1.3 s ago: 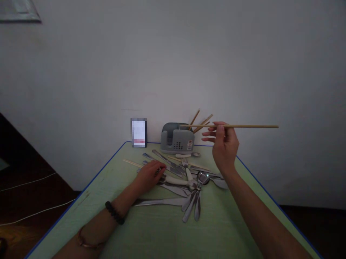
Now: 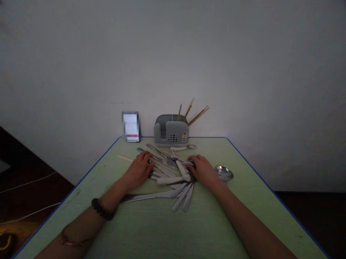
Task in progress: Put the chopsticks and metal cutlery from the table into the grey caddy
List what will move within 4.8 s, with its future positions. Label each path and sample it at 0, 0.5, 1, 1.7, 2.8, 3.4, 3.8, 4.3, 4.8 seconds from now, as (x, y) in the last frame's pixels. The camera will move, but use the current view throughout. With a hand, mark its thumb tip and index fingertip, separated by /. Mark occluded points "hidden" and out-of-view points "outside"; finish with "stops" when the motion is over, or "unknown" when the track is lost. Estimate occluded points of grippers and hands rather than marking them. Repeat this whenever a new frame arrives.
pale bamboo chopsticks: (135, 161) (136, 163) (138, 161) (149, 169) (149, 171) stops
left hand: (153, 162)/(154, 156) (148, 165)/(148, 166) (154, 161)/(154, 162) (163, 171)/(167, 169) stops
right hand: (189, 164)/(188, 160) (188, 164)/(187, 160) (182, 161)/(181, 156) (175, 170)/(173, 170) (174, 171)/(172, 171) (176, 168)/(174, 165) (173, 171)/(171, 169) stops

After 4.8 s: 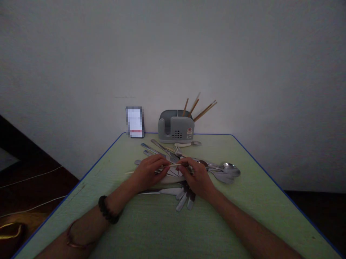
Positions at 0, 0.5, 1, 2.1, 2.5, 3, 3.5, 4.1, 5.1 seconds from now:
pale bamboo chopsticks: (155, 168) (155, 168) (155, 168) (162, 166) (162, 167) (162, 167) (175, 161) (172, 148) (168, 151)
left hand: (168, 167)/(170, 166) (167, 166)/(170, 166) (169, 166)/(170, 166) (168, 165)/(164, 166) (168, 167)/(164, 167) (168, 167)/(164, 168) (168, 167)/(165, 170) (152, 145)/(154, 146) (149, 147)/(151, 148)
right hand: (181, 166)/(177, 166) (181, 164)/(178, 164) (181, 164)/(180, 164) (183, 164)/(181, 162) (183, 164)/(181, 164) (185, 163)/(180, 164) (199, 150)/(195, 150) (198, 153)/(196, 153) (191, 158)/(187, 158)

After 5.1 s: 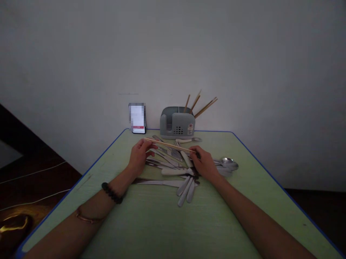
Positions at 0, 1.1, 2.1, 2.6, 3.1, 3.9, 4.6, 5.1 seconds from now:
pale bamboo chopsticks: (170, 145) (167, 147) (171, 147) (169, 148) (169, 149) (170, 147) (177, 148) (177, 150)
left hand: (152, 141)/(153, 142) (155, 142)/(157, 145) (160, 143)/(161, 147) (156, 143)/(154, 144) (157, 144)/(156, 146) (154, 141)/(153, 143) (163, 150)/(162, 146) (165, 157)/(167, 155)
right hand: (191, 152)/(188, 152) (188, 152)/(186, 156) (189, 155)/(185, 152) (189, 158)/(184, 154) (186, 154)/(184, 157) (188, 153)/(188, 154) (196, 150)/(194, 149) (190, 156)/(190, 153)

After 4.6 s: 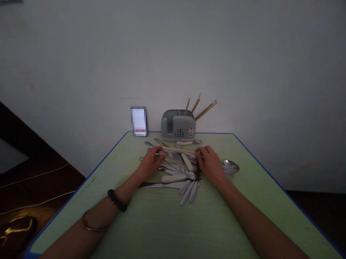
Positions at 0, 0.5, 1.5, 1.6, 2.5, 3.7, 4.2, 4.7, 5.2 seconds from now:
pale bamboo chopsticks: (178, 150) (178, 152) (178, 153) (178, 153) (178, 147) (192, 149) (204, 100) (182, 113) (182, 113)
left hand: (164, 153)/(163, 149) (167, 159)/(169, 158) (167, 162)/(168, 158) (167, 162)/(167, 159) (168, 159)/(169, 143) (168, 156)/(170, 155) (167, 159)/(172, 157) (165, 158)/(170, 158) (168, 163)/(170, 154)
right hand: (197, 152)/(195, 152) (191, 158)/(191, 155) (193, 159)/(191, 155) (192, 159)/(191, 156) (192, 160)/(186, 148) (190, 149)/(186, 147) (203, 101)/(201, 103) (188, 118)/(185, 113) (185, 158)/(183, 153)

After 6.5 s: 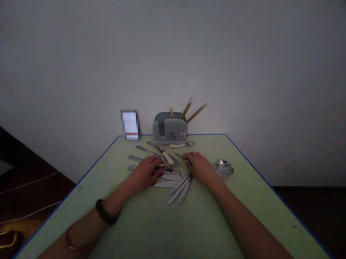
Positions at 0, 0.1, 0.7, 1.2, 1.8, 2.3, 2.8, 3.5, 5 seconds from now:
pale bamboo chopsticks: (180, 155) (180, 155) (180, 155) (180, 155) (178, 157) (177, 158) (176, 160) (171, 149) (174, 147)
white-handled fork: (166, 155) (166, 155) (166, 155) (166, 155) (166, 155) (166, 155) (163, 158) (159, 154) (158, 155)
left hand: (163, 170)/(165, 165) (165, 174)/(166, 165) (162, 168)/(163, 166) (160, 166)/(161, 157) (159, 166)/(160, 158) (159, 164)/(158, 160) (162, 168)/(164, 156) (159, 165)/(159, 151) (151, 150)/(151, 152)
right hand: (187, 162)/(183, 154) (188, 161)/(182, 156) (185, 160)/(180, 156) (184, 162)/(180, 157) (183, 162)/(176, 157) (184, 162)/(182, 158) (183, 162)/(185, 161) (179, 155)/(178, 155) (189, 147)/(189, 144)

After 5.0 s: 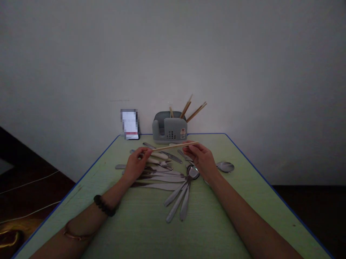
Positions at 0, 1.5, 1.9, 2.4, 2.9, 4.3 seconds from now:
pale bamboo chopsticks: (173, 146) (173, 150) (180, 150) (191, 143) (186, 148) (177, 147)
left hand: (151, 150)/(151, 151) (153, 154)/(153, 158) (160, 158)/(161, 158) (159, 157)/(162, 160) (160, 158)/(161, 154) (155, 156)/(156, 152)
right hand: (189, 146)/(188, 143) (183, 150)/(180, 148) (187, 147)/(185, 146) (192, 144)/(188, 141) (182, 149)/(183, 146) (197, 142)/(198, 143)

